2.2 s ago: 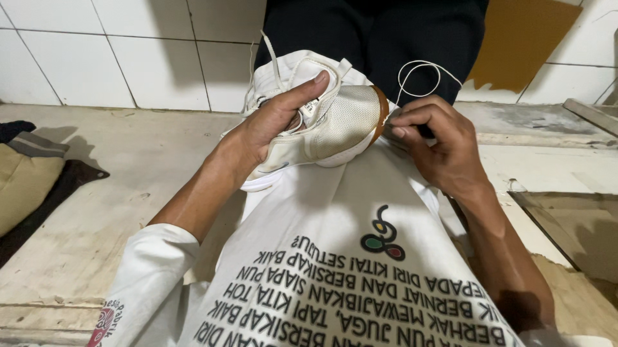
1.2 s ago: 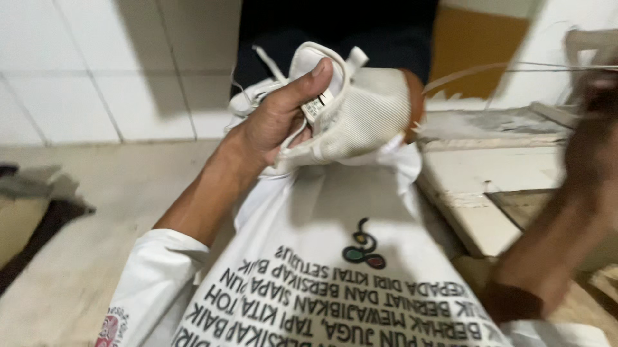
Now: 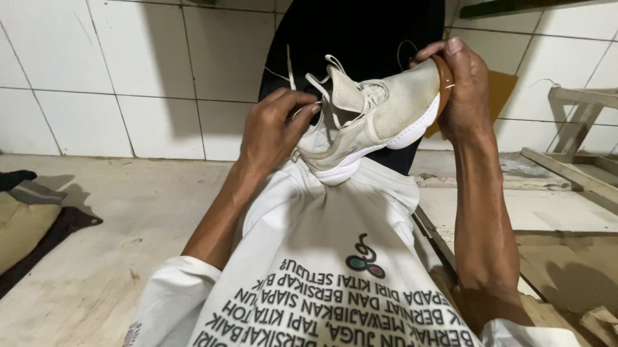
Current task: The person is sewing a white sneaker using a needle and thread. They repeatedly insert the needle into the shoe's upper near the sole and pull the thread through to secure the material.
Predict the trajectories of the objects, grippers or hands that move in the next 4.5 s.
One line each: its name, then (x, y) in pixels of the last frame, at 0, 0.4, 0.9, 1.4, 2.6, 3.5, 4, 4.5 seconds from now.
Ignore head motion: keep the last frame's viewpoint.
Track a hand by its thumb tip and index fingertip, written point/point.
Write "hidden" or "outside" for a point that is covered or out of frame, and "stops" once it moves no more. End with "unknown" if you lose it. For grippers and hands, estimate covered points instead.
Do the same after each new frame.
white sneaker with brown toe: (369, 118) (371, 119) (358, 122) (369, 118) (379, 121) (356, 143) (306, 149) (298, 155)
white sewing thread: (404, 50) (408, 50) (394, 48) (417, 31) (410, 58) (409, 77) (377, 101) (399, 108)
left hand: (317, 113)/(316, 107) (306, 125)/(301, 120) (258, 84)/(262, 108) (245, 117)/(227, 96) (354, 102)/(369, 76) (358, 136)/(380, 147) (303, 119)/(324, 135) (298, 128)/(313, 142)
right hand: (453, 44)/(419, 65) (456, 47)/(423, 66) (427, 62)/(410, 66) (463, 64)/(427, 69) (468, 77)/(441, 76) (442, 131)/(420, 122) (402, 117)/(395, 103) (526, 131)/(544, 113)

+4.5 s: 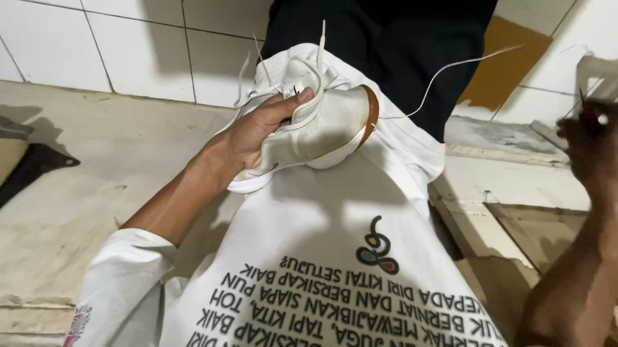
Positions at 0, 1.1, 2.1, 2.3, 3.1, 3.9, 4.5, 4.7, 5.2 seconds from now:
wooden-handled stitching awl: (585, 108) (391, 131) (390, 132) (391, 131) (408, 140) (404, 150) (398, 143) (400, 139) (406, 137)
left hand: (312, 98)/(327, 116) (314, 100)/(330, 117) (317, 102)/(333, 119) (322, 108)/(342, 121) (334, 120)/(336, 140) (347, 128)/(355, 144) (345, 130)/(362, 138) (344, 127)/(358, 135) (348, 115)/(352, 133)
right hand: (560, 118)/(585, 99) (396, 148)/(387, 124) (403, 144)/(387, 126) (401, 145)/(388, 126) (404, 142)/(394, 141) (394, 153)/(385, 147) (384, 142)/(378, 140) (383, 139)/(381, 137) (391, 149)/(399, 133)

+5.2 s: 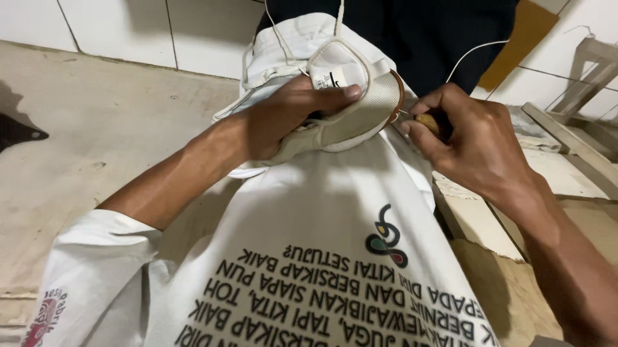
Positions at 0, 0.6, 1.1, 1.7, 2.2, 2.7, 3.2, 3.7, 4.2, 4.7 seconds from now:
white sneaker with brown toe: (321, 114) (330, 120) (318, 119) (322, 118) (330, 105) (343, 115) (348, 118) (343, 125) (344, 121) (344, 118)
wooden-handled stitching awl: (427, 121) (440, 119) (426, 128) (429, 125) (430, 118) (447, 121) (454, 127) (443, 127) (441, 130) (427, 134)
white sewing thread: (467, 54) (467, 54) (436, 66) (455, 30) (471, 28) (439, 49) (443, 42) (424, 51) (434, 56) (451, 71)
left hand: (361, 97)/(366, 117) (270, 113)/(270, 109) (315, 115)/(310, 87) (234, 121)/(240, 121) (296, 101)/(301, 104) (356, 124)/(369, 98) (343, 138)/(357, 132) (346, 145)/(362, 119) (342, 134)/(349, 124) (335, 135)/(350, 112)
right hand: (410, 135)/(419, 117) (425, 131)/(432, 121) (409, 141)/(418, 132) (412, 140)/(421, 124) (415, 133)/(427, 116) (430, 129)/(439, 118) (432, 136)/(436, 128) (417, 134)/(431, 126) (421, 135)/(433, 128) (410, 142)/(413, 95)

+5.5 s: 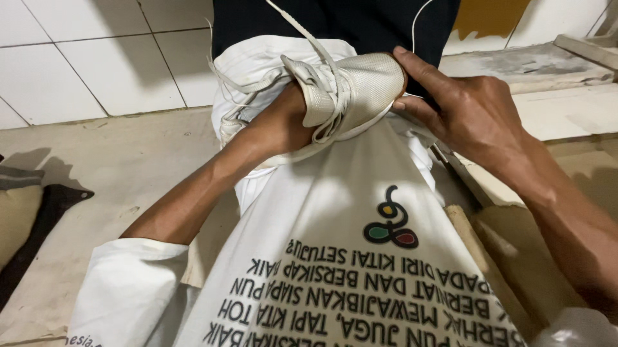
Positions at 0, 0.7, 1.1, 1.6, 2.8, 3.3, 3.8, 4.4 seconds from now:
white sneaker with brown toe: (328, 101) (332, 87) (328, 94) (325, 95) (318, 51) (333, 45) (347, 80) (324, 133)
wooden-handled stitching awl: (423, 99) (453, 82) (443, 72) (452, 84) (479, 34) (484, 6) hidden hidden
white sewing thread: (417, 17) outside outside (406, 8) outside stops
left hand: (337, 117)/(354, 96) (293, 123)/(317, 127) (293, 104)/(313, 104) (318, 88)/(304, 98) (318, 74)/(311, 17) (337, 92)/(320, 44) (378, 116)/(322, 29) (371, 113)/outside
right hand: (399, 112)/(404, 52) (414, 92)/(434, 42) (410, 88)/(414, 28) (416, 104)/(428, 32) (422, 68)/outside (444, 39)/outside (409, 125)/outside (379, 132)/outside

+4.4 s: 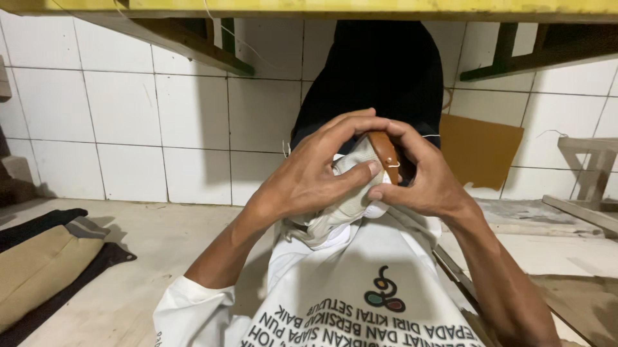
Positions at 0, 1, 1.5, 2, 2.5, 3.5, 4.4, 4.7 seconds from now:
white sneaker with brown toe: (348, 191) (346, 194) (346, 193) (349, 192) (364, 186) (357, 185) (337, 179) (332, 190)
white sewing thread: (431, 136) (431, 136) (431, 136) (431, 136) (383, 140) (391, 133) stops
left hand: (373, 170)/(389, 130) (378, 172)/(391, 134) (382, 169)/(393, 131) (389, 168)/(400, 129) (292, 217)/(307, 212) (326, 199)/(327, 193) (320, 183)/(324, 183) (325, 188)/(319, 189)
right hand: (371, 197)/(375, 129) (366, 196)/(374, 129) (367, 191)/(374, 129) (377, 188)/(383, 129) (400, 189)/(405, 135) (389, 194)/(400, 142) (358, 204)/(380, 158) (419, 188)/(438, 153)

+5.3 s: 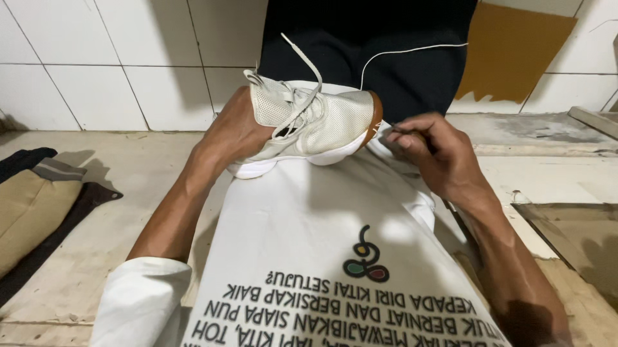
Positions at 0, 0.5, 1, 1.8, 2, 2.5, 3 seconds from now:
white sneaker with brown toe: (309, 127) (312, 129) (312, 130) (343, 140) (330, 136) (322, 132) (322, 127)
wooden-handled stitching awl: (413, 137) (407, 138) (403, 140) (523, 177) (502, 143) (483, 139) (453, 105)
white sewing thread: (396, 52) (396, 52) (386, 54) (445, 153) (429, 135) (410, 131) (415, 120)
left hand: (297, 118)/(284, 130) (295, 121)/(288, 124) (305, 124)/(299, 117) (310, 142)/(321, 130) (313, 134)/(317, 120) (308, 132)/(307, 131) (316, 126)/(300, 133)
right hand: (400, 145)/(398, 131) (394, 144)/(394, 130) (383, 153)/(381, 125) (500, 179)/(501, 177) (480, 150)/(479, 132) (456, 137)/(452, 127) (443, 114)/(432, 117)

